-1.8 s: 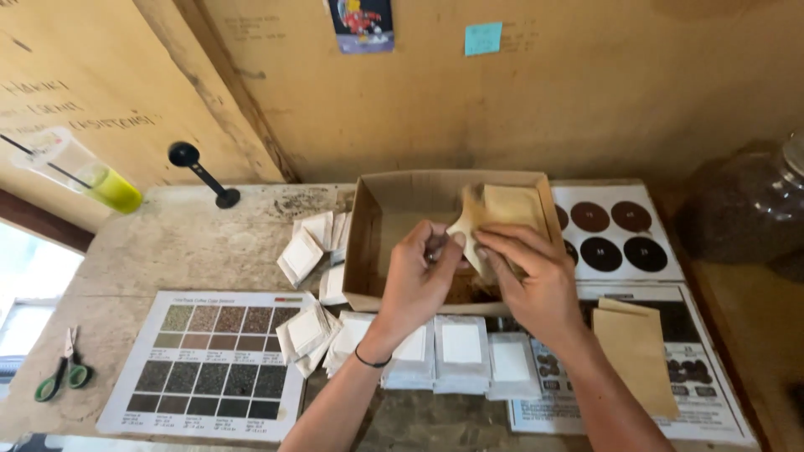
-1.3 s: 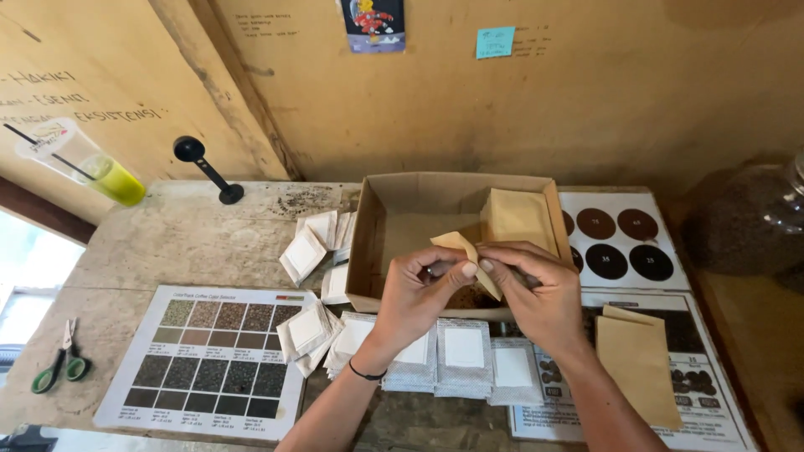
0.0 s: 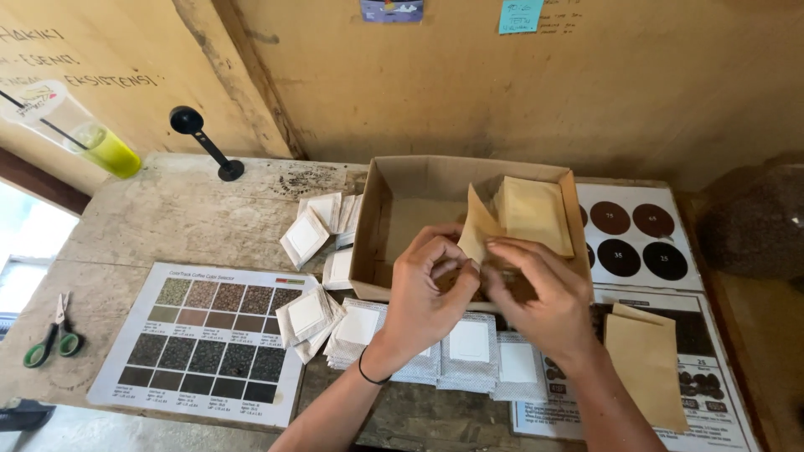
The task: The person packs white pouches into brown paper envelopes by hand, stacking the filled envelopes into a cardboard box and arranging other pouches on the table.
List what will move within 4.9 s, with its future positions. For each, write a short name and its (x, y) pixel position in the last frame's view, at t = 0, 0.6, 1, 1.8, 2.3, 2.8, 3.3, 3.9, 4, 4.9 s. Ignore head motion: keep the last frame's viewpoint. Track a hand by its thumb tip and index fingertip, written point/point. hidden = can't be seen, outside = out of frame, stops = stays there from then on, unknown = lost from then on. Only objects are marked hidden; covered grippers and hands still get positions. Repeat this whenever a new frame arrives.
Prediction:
brown paper envelope: (477, 229) (463, 229) (455, 222) (483, 241) (482, 239) (476, 239) (429, 258) (451, 251) (453, 244) (470, 250)
left hand: (471, 267)/(468, 266) (475, 267)/(470, 270) (482, 267)/(485, 257) (427, 223)/(434, 234) (422, 224)/(437, 236) (426, 211)/(417, 191) (395, 220)/(422, 216) (437, 220)/(464, 229) (442, 214)/(467, 221) (477, 221)/(486, 224)
right hand: (494, 268)/(489, 247) (494, 269)/(496, 277) (480, 274)/(483, 253) (524, 245)/(529, 247) (530, 251)/(530, 264) (510, 272)/(507, 288) (397, 322)/(425, 300) (398, 322)/(432, 285) (434, 322)/(441, 301) (504, 384)/(549, 352)

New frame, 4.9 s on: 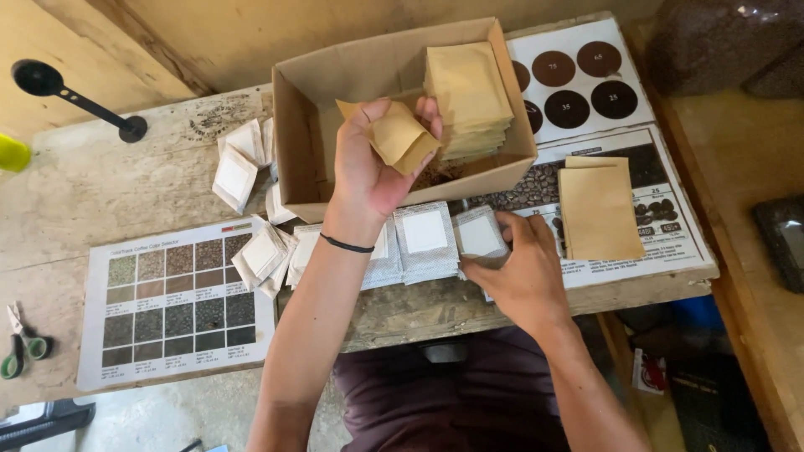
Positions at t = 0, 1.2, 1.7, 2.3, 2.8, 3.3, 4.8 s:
brown paper envelope: (396, 136) (330, 116) (326, 116) (345, 121) (332, 116) (329, 114) (386, 100)
white filter pouch: (479, 235) (376, 159) (378, 166) (396, 183) (393, 183) (393, 179) (449, 90)
left hand: (392, 99)/(407, 102) (292, 87)/(290, 76) (296, 88)/(277, 63) (321, 94)/(298, 56) (313, 87)/(327, 41) (307, 92)/(295, 34) (350, 96)/(364, 92)
right hand: (461, 261)/(503, 220) (377, 146)/(378, 148) (379, 138)/(370, 158) (395, 147)/(386, 179) (394, 154)/(385, 176) (400, 179)/(388, 170) (459, 98)/(469, 88)

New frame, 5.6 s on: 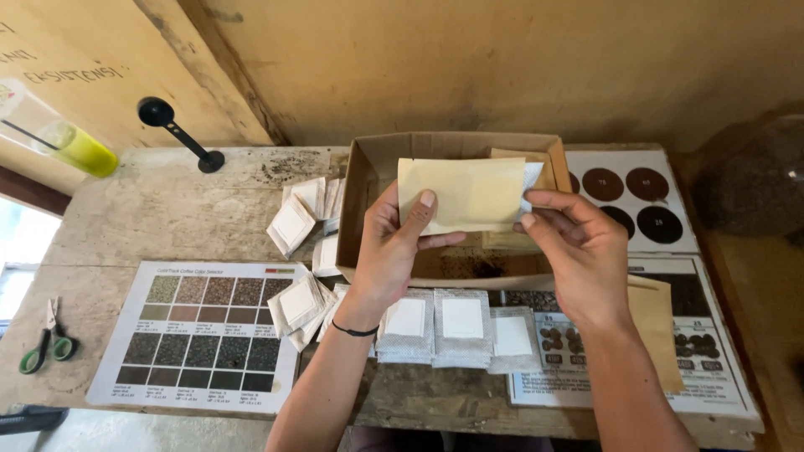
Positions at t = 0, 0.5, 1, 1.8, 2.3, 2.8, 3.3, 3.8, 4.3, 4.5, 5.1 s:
brown paper envelope: (461, 196) (476, 205) (428, 214) (428, 219) (428, 227) (419, 223) (419, 223) (423, 227) (424, 224) (454, 205) (475, 204)
white filter pouch: (519, 192) (536, 208) (443, 257) (446, 260) (437, 269) (431, 263) (430, 264) (429, 265) (437, 263) (506, 222) (537, 190)
left hand: (431, 190)/(442, 184) (443, 202)/(454, 184) (425, 195)/(429, 181) (404, 185)/(409, 163) (411, 192)/(417, 168) (406, 194)/(408, 166) (409, 197)/(409, 164) (412, 196)/(419, 175) (413, 199)/(413, 179) (418, 188)/(432, 180) (446, 194)/(457, 203)
right hand: (525, 217)/(530, 199) (511, 224)/(533, 202) (455, 253)/(446, 251) (470, 247)/(459, 251) (456, 256)/(451, 263) (448, 257)/(443, 258) (452, 257)/(444, 260) (447, 256)/(442, 259) (454, 252)/(455, 256) (492, 233)/(497, 236) (535, 201)/(531, 211)

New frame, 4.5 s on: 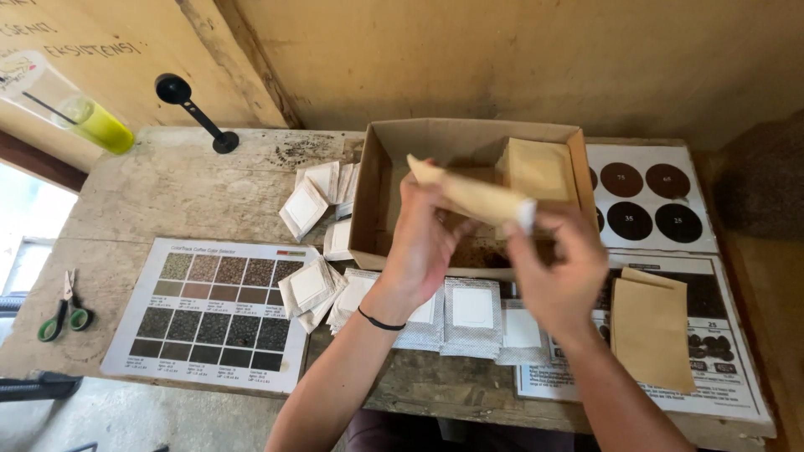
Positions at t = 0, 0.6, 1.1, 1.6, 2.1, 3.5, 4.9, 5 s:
brown paper envelope: (470, 195) (491, 194) (491, 197) (493, 197) (494, 199) (520, 174) (497, 167) (494, 166)
white filter pouch: (523, 213) (555, 183) (555, 193) hidden hidden hidden hidden hidden
left hand: (434, 176)/(448, 170) (464, 182)/(474, 192) (455, 179)/(476, 193) (459, 179)/(480, 193) (459, 181)/(482, 192) (499, 227)/(500, 230) stops
right hand: (508, 225)/(512, 227) (552, 194)/(548, 204) (531, 211)/(533, 210) (530, 208)/(523, 208) (527, 221)/(529, 224) (513, 224)/(509, 218) (509, 221)/(510, 230) (513, 220)/(513, 229)

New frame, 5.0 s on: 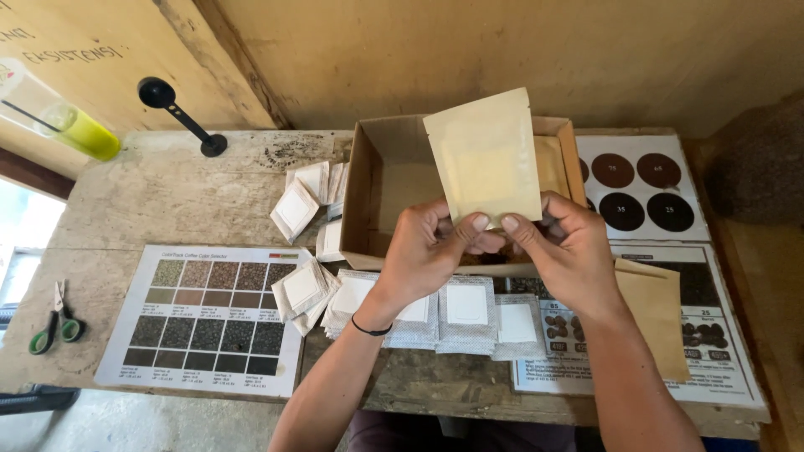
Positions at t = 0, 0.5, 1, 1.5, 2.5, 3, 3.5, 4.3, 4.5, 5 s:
brown paper envelope: (485, 159) (479, 166) (476, 173) (476, 176) (485, 196) (497, 185) (530, 167) (530, 178) (530, 174) (534, 173)
left hand: (491, 219)/(494, 224) (498, 224)/(500, 221) (497, 233)/(503, 229) (483, 226)/(485, 221) (472, 209)/(477, 214) (496, 204)/(491, 192) (518, 173)/(503, 166) (527, 188)/(516, 167) (524, 188)/(518, 167) (593, 368)/(619, 370)
right hand: (506, 214)/(506, 223) (508, 213)/(508, 216) (521, 210)/(518, 213) (519, 204)/(520, 218) (502, 214)/(510, 238) (535, 198)/(552, 189) (592, 181)/(590, 172) (544, 211)/(538, 208) (545, 199)/(545, 202) (654, 360)/(644, 339)

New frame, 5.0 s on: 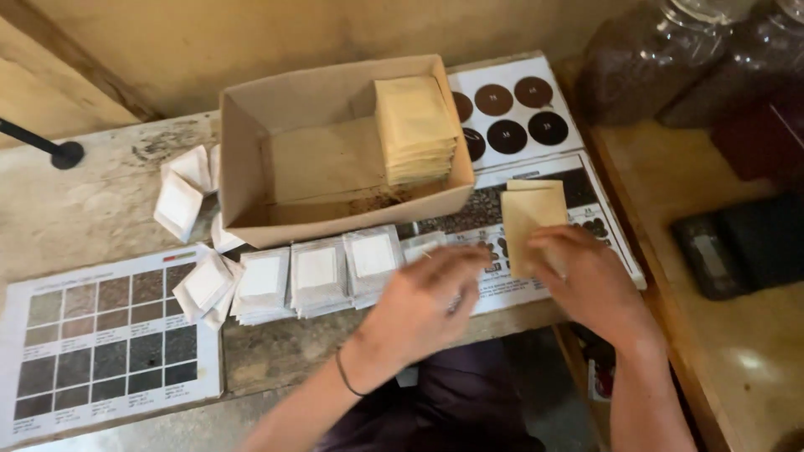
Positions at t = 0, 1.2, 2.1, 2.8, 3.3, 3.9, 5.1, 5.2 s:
brown paper envelope: (535, 230) (535, 230) (535, 230) (538, 230) (527, 278) (413, 259) (386, 277) (386, 278)
left hand: (474, 276)/(494, 272) (511, 295)/(520, 283) (514, 297)/(517, 281) (518, 302)/(511, 293) (519, 297)/(489, 244) (370, 293)/(372, 311) (405, 313)/(404, 302) (406, 313)/(405, 301)
right hand: (536, 259)/(528, 243) (529, 275)/(532, 254) (526, 284)/(533, 246) (543, 265)/(536, 250) (571, 252)/(562, 246) (439, 239)/(456, 225) (414, 303)/(408, 277) (413, 303)/(408, 277)

